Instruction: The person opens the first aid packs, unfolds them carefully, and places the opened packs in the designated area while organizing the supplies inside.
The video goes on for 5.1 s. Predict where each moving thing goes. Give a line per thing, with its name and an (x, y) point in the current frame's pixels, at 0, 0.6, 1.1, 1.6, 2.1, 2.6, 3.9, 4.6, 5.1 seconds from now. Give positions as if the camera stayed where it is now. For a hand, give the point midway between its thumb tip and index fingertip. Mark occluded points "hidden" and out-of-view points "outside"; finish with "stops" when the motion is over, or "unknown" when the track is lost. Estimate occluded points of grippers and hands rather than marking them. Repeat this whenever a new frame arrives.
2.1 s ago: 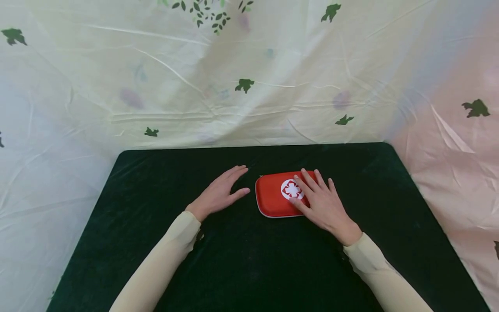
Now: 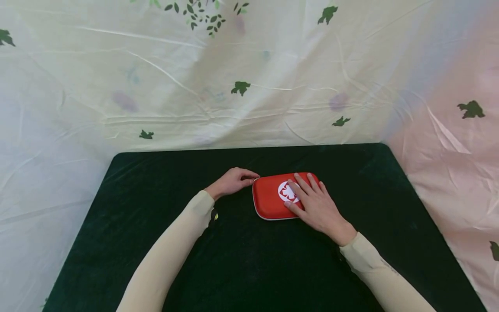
left hand: (257, 180) (253, 179) (251, 180) (250, 181) (249, 183) (248, 185) (246, 187) (247, 191) (247, 196)

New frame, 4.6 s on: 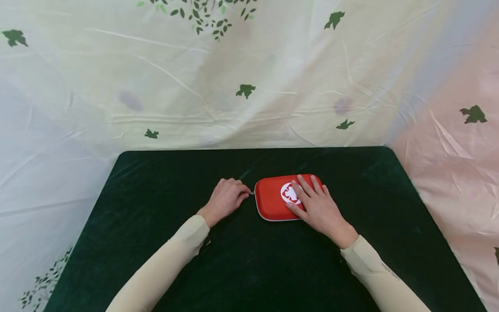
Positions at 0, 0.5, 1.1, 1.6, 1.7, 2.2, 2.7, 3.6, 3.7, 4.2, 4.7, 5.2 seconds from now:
left hand: (250, 194) (250, 199) (251, 201) (251, 198) (251, 198) (251, 200) (252, 206) (254, 213) (254, 214) (256, 217) stops

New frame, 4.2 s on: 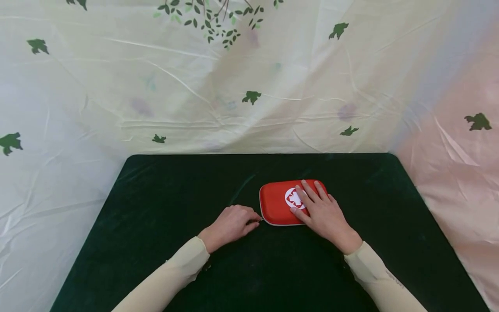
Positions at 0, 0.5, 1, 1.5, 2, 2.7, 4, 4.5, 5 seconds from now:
red zippered first aid case: (295, 203) (295, 203) (295, 203) (296, 203) (293, 203) (283, 206) (278, 209) stops
left hand: (261, 223) (263, 227) (262, 226) (264, 226) (258, 216) (247, 191) (252, 180) (251, 181) (248, 185)

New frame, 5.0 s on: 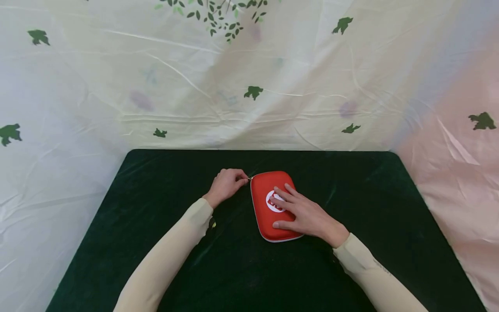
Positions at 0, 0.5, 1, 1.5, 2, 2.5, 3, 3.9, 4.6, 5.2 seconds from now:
left hand: (248, 181) (247, 183) (247, 190) (248, 191) (248, 194) (249, 195) (250, 200) (251, 210) (252, 219) (254, 225)

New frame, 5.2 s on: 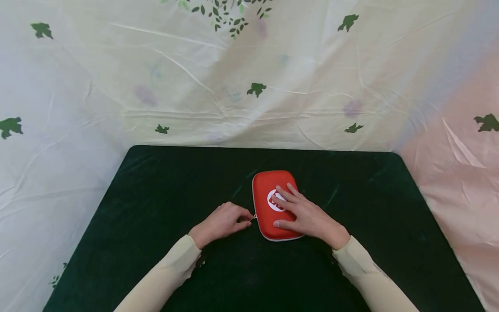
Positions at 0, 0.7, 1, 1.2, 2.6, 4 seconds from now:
left hand: (254, 222) (255, 229) (256, 235) (256, 237) (255, 231) (249, 187)
right hand: (274, 210) (274, 209) (274, 210) (274, 211) (287, 177) (312, 194)

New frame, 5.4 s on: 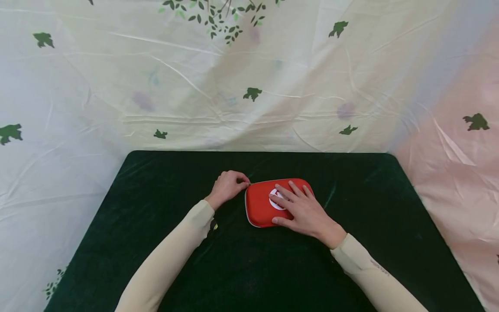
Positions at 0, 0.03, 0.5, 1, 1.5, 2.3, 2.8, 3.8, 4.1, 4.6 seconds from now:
left hand: (249, 183) (249, 183) (248, 185) (245, 186) (243, 188) (241, 191) (241, 193) (239, 199) (239, 201) (240, 205)

